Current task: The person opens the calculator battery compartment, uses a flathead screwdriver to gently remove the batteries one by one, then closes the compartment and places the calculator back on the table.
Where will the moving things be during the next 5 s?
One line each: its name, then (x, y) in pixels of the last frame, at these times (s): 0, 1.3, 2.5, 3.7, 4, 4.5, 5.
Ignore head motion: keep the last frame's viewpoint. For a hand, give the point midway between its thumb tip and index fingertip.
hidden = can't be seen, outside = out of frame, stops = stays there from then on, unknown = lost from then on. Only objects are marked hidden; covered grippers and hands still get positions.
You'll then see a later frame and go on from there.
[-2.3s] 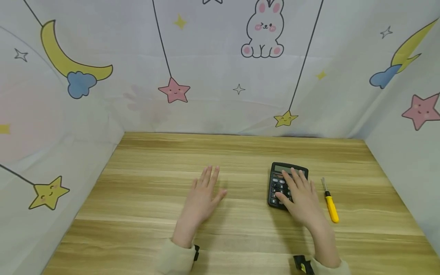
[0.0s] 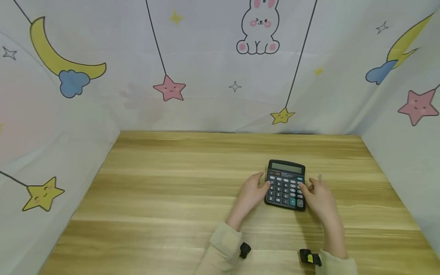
black calculator: (285, 185) (285, 185) (284, 185) (287, 180) (288, 178) stops
left hand: (262, 175) (267, 181) (267, 181) (271, 176) (269, 172) stops

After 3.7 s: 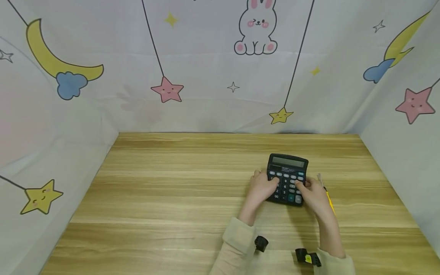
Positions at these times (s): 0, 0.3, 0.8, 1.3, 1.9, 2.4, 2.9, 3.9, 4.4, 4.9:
left hand: (270, 176) (268, 172) (269, 172) (271, 172) (270, 169) (268, 168) (268, 163) (267, 164) (269, 166) (271, 166)
right hand: (296, 179) (296, 178) (297, 176) (298, 175) (300, 169) (303, 168) (307, 168) (307, 169) stops

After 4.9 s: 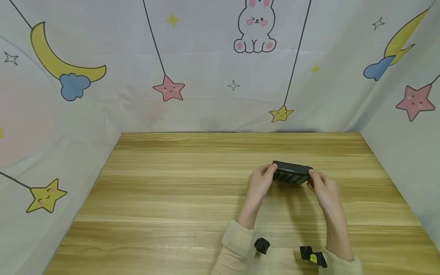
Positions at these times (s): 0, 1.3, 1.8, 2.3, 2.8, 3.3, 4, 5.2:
black calculator: (291, 173) (286, 177) stops
left hand: (271, 164) (268, 174) (268, 178) stops
right hand: (305, 169) (296, 175) (295, 178) (293, 181) (293, 181) (293, 183) (292, 182) (284, 180)

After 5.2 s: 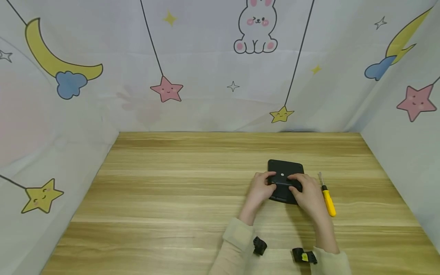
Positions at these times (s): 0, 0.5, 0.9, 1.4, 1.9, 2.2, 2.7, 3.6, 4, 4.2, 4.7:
black battery cover: (287, 183) (287, 183) (287, 183) (287, 182) (286, 182) (287, 182) (286, 183) (287, 183) (288, 184) (290, 185) (295, 191)

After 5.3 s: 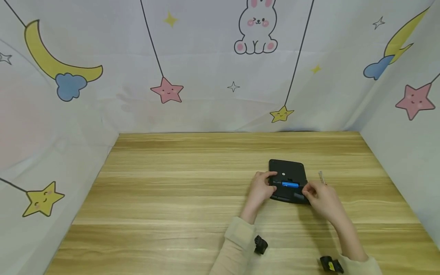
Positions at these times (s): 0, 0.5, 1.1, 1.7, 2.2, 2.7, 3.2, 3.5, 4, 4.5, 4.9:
black battery cover: (302, 197) (304, 203) (305, 208) (306, 213) stops
right hand: (297, 192) (299, 197) (301, 201) (300, 205) (301, 207) (300, 207) (299, 205) (301, 197) (308, 188) (314, 184) (318, 188)

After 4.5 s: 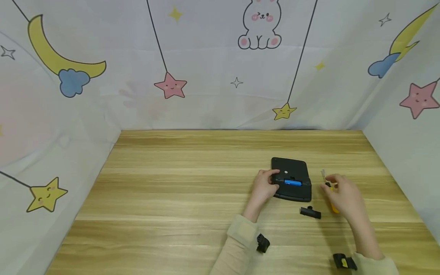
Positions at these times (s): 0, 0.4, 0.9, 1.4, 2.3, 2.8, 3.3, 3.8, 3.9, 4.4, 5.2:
right hand: (318, 182) (322, 186) (323, 189) (323, 193) (325, 196) (325, 191) (324, 190) (319, 193) (319, 194) (318, 195) (313, 194)

